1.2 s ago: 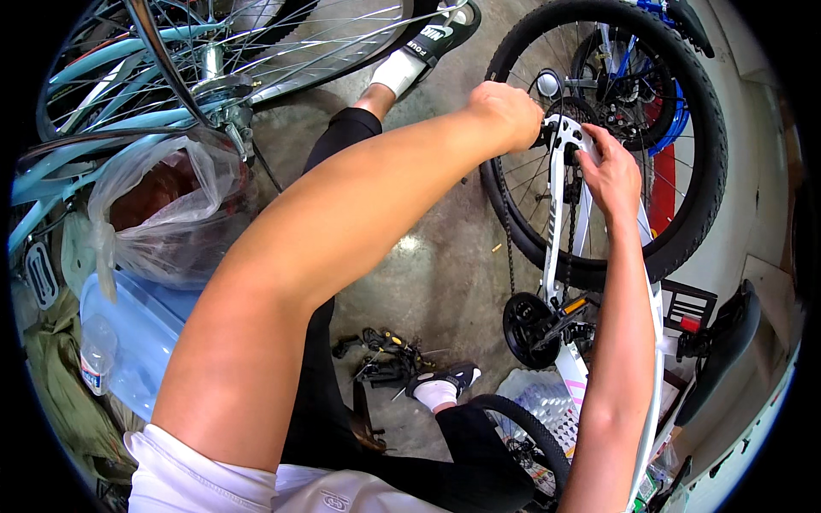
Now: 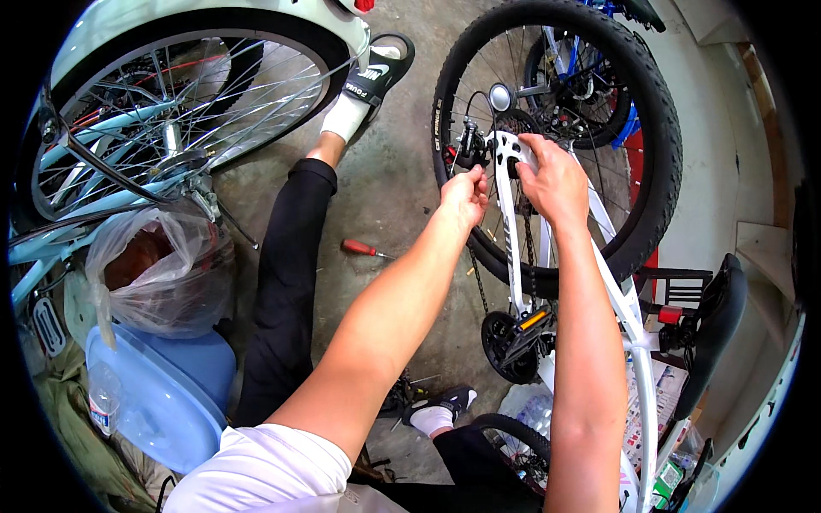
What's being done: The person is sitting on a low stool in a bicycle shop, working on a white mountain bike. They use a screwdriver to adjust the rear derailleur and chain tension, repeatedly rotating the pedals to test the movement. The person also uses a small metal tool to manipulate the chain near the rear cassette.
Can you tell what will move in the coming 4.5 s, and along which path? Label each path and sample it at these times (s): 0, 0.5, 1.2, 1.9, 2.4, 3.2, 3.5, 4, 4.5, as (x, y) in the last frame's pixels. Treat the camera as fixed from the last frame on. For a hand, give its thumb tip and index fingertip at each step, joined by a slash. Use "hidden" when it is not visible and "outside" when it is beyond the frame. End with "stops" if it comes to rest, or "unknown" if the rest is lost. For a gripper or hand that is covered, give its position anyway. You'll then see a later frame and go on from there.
white mountain bike: (603, 308) (608, 318) (604, 320) (619, 319) (606, 316) (609, 342) (607, 338) (604, 327) (604, 320)
red-handled screwdriver: (364, 249) (364, 249) (364, 249) (436, 220) (399, 313) (378, 348) (372, 358) stops
small C-shaped metal wrench: (480, 180) (454, 219) (408, 258) stops
left hand: (478, 163)/(482, 169) (442, 227)/(441, 233) (372, 278)/(371, 266) (422, 217)/(424, 213) (379, 318)/(377, 308) (518, 325)/(499, 297) (537, 339)/(516, 319) (530, 431)/(524, 417) (432, 361)/(431, 349)
right hand: (524, 164)/(527, 140) (527, 163)/(528, 140) (525, 162)/(526, 137) (524, 166)/(527, 143) (518, 163)/(521, 146) (637, 417)/(653, 409) (640, 407)/(654, 401) (650, 399)/(658, 393) (651, 395)/(659, 387)

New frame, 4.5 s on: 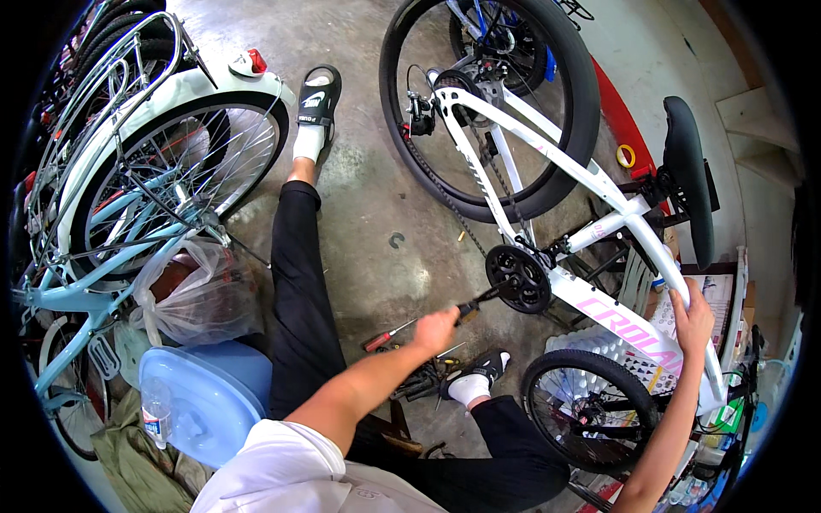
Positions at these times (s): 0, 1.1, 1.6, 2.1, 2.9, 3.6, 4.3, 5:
white mountain bike: (597, 233) (602, 232) (612, 243) (622, 268) (614, 259) (622, 259) (640, 261) (616, 238)
left hand: (453, 329)/(449, 318) (591, 275)/(574, 230) (597, 246)/(600, 192) (592, 218)/(594, 174) (587, 217)/(598, 175) (572, 207)/(594, 172) (569, 204)/(585, 173) (575, 220)/(579, 179)
right hand: (676, 292)/(684, 283) (673, 294)/(683, 289) (683, 303)/(696, 290) (749, 421)/(747, 434) unknown

